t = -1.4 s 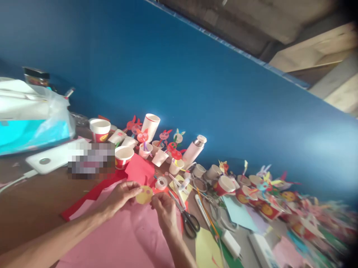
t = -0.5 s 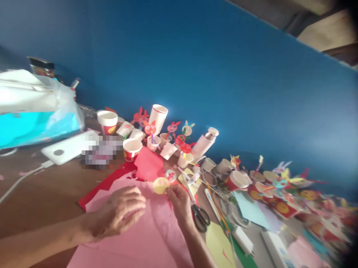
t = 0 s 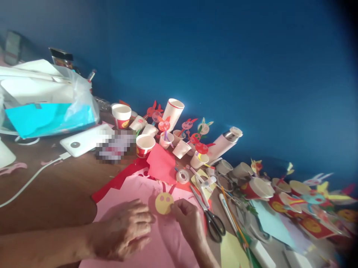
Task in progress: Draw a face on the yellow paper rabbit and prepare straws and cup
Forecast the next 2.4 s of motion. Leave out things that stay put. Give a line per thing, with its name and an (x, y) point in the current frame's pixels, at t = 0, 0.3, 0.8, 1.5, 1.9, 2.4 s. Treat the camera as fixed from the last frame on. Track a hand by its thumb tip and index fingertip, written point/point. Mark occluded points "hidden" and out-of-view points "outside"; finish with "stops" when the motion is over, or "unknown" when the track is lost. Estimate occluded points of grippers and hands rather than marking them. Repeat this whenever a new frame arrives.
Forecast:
yellow paper rabbit with red ears: (164, 203) (163, 208) stops
left hand: (149, 237)/(146, 240) (148, 231)/(148, 235) (150, 244)/(149, 238) (152, 241)/(158, 231) (152, 231)/(160, 228) (152, 229)/(154, 233)
right hand: (173, 204)/(173, 214) (171, 210)/(173, 221) (170, 214)/(172, 227) (179, 211)/(182, 224) (220, 194)/(216, 195) (205, 194)/(205, 198)

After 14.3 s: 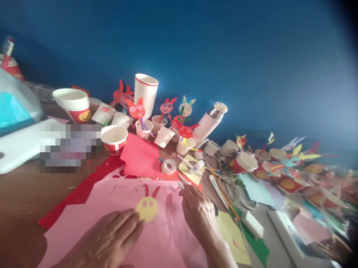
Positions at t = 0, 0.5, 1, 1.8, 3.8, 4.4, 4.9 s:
yellow paper rabbit with red ears: (147, 208) (147, 208) (148, 209) (152, 197) hidden (143, 211) (143, 211)
grey marker pen: hidden hidden hidden hidden (95, 198) (148, 218) (168, 232)
black marker cap: hidden hidden hidden hidden (55, 204) (116, 215) (123, 228)
slim pale pink pen-shaped tool: (183, 188) (178, 198) stops
right hand: (189, 196)/(179, 194) (161, 207)/(161, 213) (158, 207)/(158, 215) (162, 196)/(164, 204) (99, 195)/(96, 194) (156, 222)/(155, 217) (148, 241)/(146, 231)

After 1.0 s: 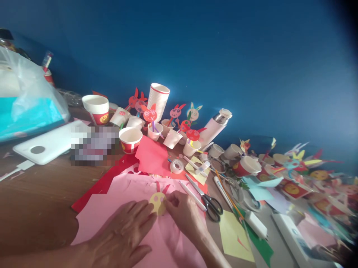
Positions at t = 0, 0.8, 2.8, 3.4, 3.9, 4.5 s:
yellow paper rabbit with red ears: (158, 203) (163, 192) hidden (158, 202) stops
grey marker pen: hidden hidden (115, 190) (163, 206) (181, 218) (184, 228)
black marker cap: hidden hidden (83, 192) (137, 203) (143, 214) hidden
left hand: (144, 242)/(155, 216) (144, 207)/(151, 199) unknown
right hand: (168, 202)/(168, 208) (174, 190)/(174, 198) (118, 188)/(116, 187) (170, 210)/(170, 206) (165, 225)/(162, 218) (168, 238)/(163, 233)

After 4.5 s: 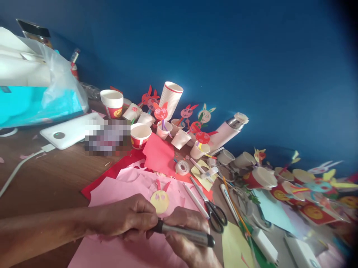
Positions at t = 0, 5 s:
grey marker pen: (185, 233) (193, 209)
left hand: (162, 219)/(145, 238) (156, 233)/(169, 224)
right hand: (167, 239)/(162, 233) (178, 201)/(178, 205)

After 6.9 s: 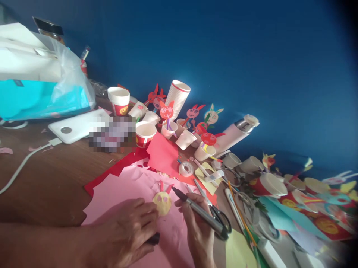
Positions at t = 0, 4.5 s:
grey marker pen: (200, 212) (184, 216)
left hand: (157, 247)/(162, 228) (154, 255)/(157, 242)
right hand: (185, 201)/(184, 200) (167, 209)/(169, 212)

